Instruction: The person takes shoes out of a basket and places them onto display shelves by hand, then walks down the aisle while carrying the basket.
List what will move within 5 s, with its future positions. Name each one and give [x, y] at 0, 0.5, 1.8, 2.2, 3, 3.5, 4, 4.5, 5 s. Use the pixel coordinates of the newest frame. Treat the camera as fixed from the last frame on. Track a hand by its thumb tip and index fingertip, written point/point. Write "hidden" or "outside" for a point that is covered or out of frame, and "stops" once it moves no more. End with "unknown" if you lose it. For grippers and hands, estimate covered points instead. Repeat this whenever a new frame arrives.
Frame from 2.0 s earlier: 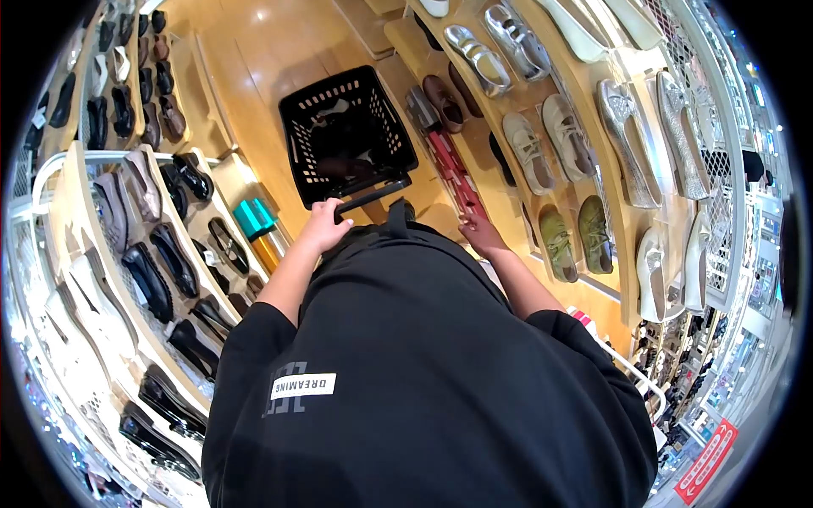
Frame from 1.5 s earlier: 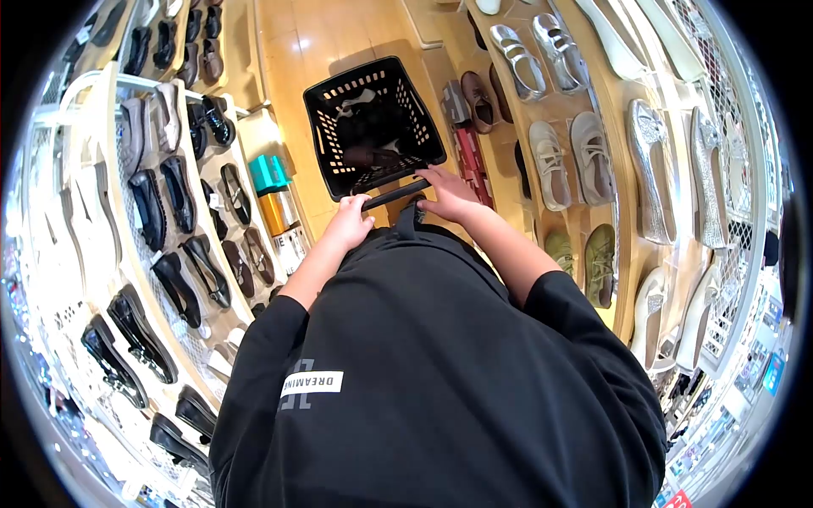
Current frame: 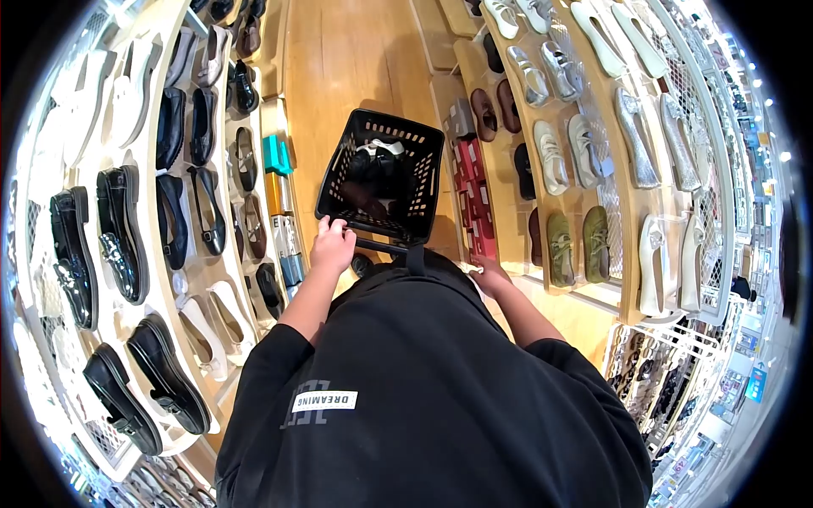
black plastic shopping basket with handle: [381, 175] [379, 186] [367, 170] [376, 165] [404, 174] stops
brown leather shoe: [365, 201] [365, 201] [358, 186] [366, 172] [486, 211] [514, 221] [517, 225] [513, 231] [511, 238]
left hand: [349, 231]/[343, 224] [322, 227]/[318, 211] [314, 232]/[323, 224] [316, 229]/[322, 223] [325, 212]/[327, 212] [325, 209]/[326, 209] [319, 212]/[320, 212] stops
right hand: [468, 271]/[471, 253] [473, 283]/[476, 271] [382, 234]/[377, 232] [377, 218]/[375, 209] [482, 251]/[490, 250] [512, 258]/[518, 256] [516, 261]/[518, 262] [506, 267]/[513, 260] [500, 258]/[502, 261]

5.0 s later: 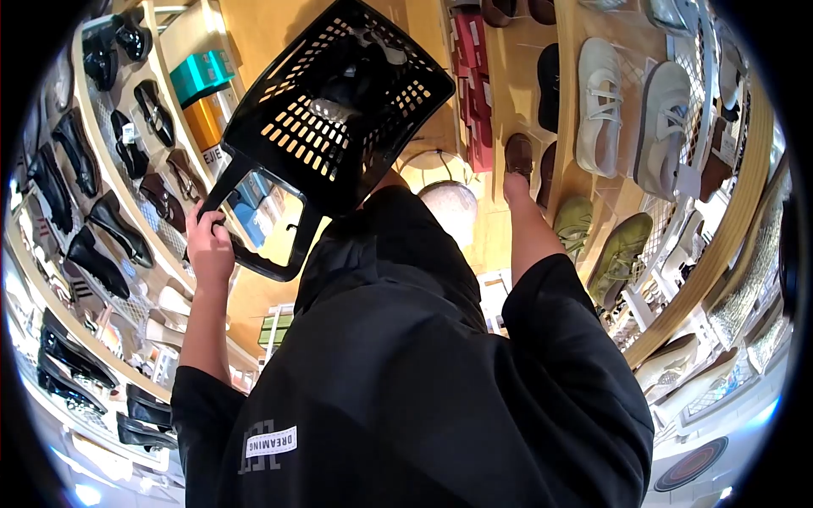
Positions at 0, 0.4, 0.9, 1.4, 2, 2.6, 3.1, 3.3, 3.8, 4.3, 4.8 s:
black plastic shopping basket with handle: [339, 104] [333, 103] [322, 107] [314, 125] [297, 120] stops
left hand: [216, 226]/[219, 217] [214, 226]/[218, 216] [216, 224]/[217, 226] [239, 244]/[237, 240] [275, 236]/[238, 211] [289, 255]/[249, 210] [286, 248]/[247, 208] [286, 245]/[249, 206] [289, 247]/[252, 204] [291, 248]/[254, 206] [291, 252]/[255, 211]
right hand: [501, 179]/[503, 180] [504, 175]/[502, 179] [465, 189]/[473, 179] [475, 184]/[479, 172] [484, 215]/[487, 199] [488, 233]/[491, 218] [483, 222]/[492, 207] [486, 224]/[491, 211] [486, 218]/[493, 208] [482, 230]/[490, 218] [479, 230]/[490, 213]

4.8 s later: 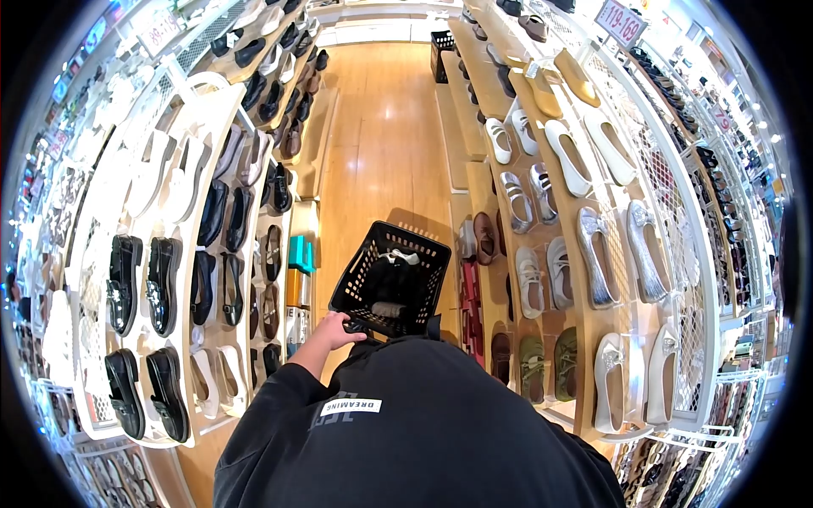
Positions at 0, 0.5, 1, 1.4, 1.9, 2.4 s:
black plastic shopping basket with handle: [391, 277] [401, 277] [403, 275] [397, 268] [392, 249] [388, 242]
left hand: [365, 339]/[347, 318] [364, 337]/[348, 319] [361, 331]/[345, 314] [357, 323]/[341, 303] [365, 303]/[348, 284] [361, 297]/[351, 284]
right hand: [472, 385]/[480, 379] [465, 388]/[473, 381] [474, 393]/[475, 394] [469, 383]/[473, 380] [458, 370]/[463, 367] [390, 319]/[403, 298]

